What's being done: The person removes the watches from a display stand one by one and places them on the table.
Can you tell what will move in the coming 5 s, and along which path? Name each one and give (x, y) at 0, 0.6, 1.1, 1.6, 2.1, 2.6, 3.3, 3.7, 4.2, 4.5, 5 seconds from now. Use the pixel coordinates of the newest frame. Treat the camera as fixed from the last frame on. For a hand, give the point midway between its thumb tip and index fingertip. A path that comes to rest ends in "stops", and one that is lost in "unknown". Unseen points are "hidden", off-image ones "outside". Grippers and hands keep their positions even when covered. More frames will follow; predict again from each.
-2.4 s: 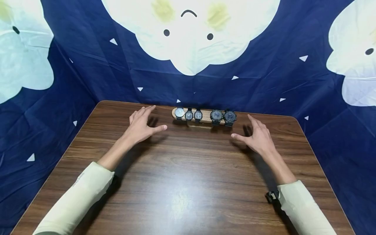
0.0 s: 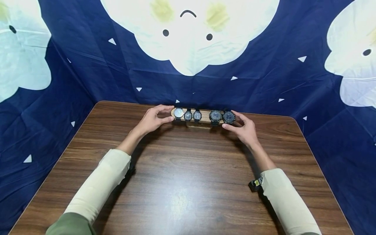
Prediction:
large black digital sports watch: (229, 117) (230, 118) (235, 119) (240, 125) (237, 131) (231, 136) (219, 139) (215, 139) (211, 140) (209, 142) (208, 141)
right hand: (223, 117) (225, 117) (230, 119) (234, 124) (232, 132) (225, 136) (214, 140) (210, 139) (207, 141) stops

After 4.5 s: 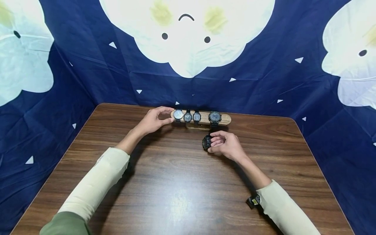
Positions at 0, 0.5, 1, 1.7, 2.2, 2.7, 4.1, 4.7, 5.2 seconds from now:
right hand: (205, 143) (204, 143) (204, 143) (209, 136) (214, 127) (215, 120) (210, 118) stops

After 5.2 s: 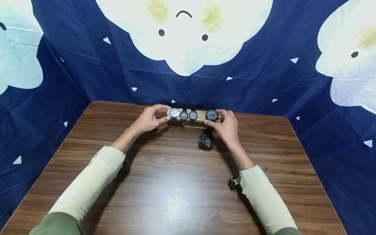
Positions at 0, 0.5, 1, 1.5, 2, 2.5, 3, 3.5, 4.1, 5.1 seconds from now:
large black digital sports watch: (211, 116) (212, 116) (214, 116) (220, 116) (227, 115) (231, 118) (233, 123) (231, 129) (228, 135) (222, 141)
right hand: (206, 116) (206, 116) (208, 116) (214, 116) (221, 115) (226, 119) (228, 125) (226, 131) (224, 137) (219, 144)

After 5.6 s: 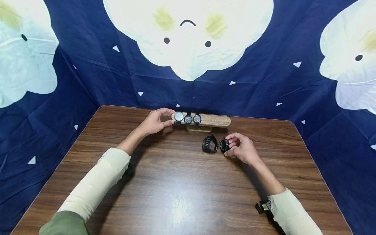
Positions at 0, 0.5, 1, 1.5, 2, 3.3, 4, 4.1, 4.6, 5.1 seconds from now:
right hand: (221, 148) (221, 147) (225, 137) (226, 127) (224, 122) stops

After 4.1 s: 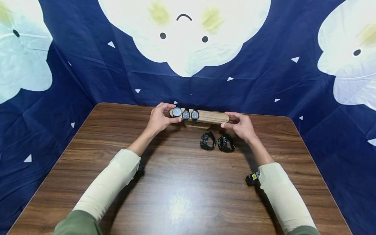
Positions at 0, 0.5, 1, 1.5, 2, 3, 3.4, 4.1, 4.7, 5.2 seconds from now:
slim black watch with round reflective face: (177, 112) (176, 113) (176, 113) (174, 112) (171, 112) (166, 112) (164, 112) (163, 115) (163, 120) (165, 124)
left hand: (173, 113) (172, 114) (172, 114) (170, 113) (167, 113) (161, 113) (159, 114) (158, 116) (158, 122) (160, 127)

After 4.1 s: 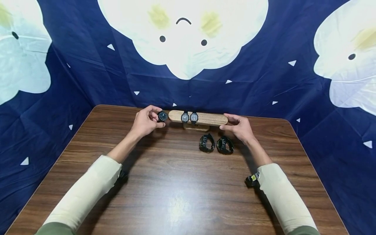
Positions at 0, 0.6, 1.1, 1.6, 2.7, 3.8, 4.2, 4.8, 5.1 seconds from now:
slim black watch with round reflective face: (162, 117) (162, 122) (164, 126) (166, 129) (175, 139) (172, 141) stops
left hand: (157, 118) (157, 124) (159, 129) (161, 131) (171, 141) (172, 130) (174, 125) (177, 122) (179, 120)

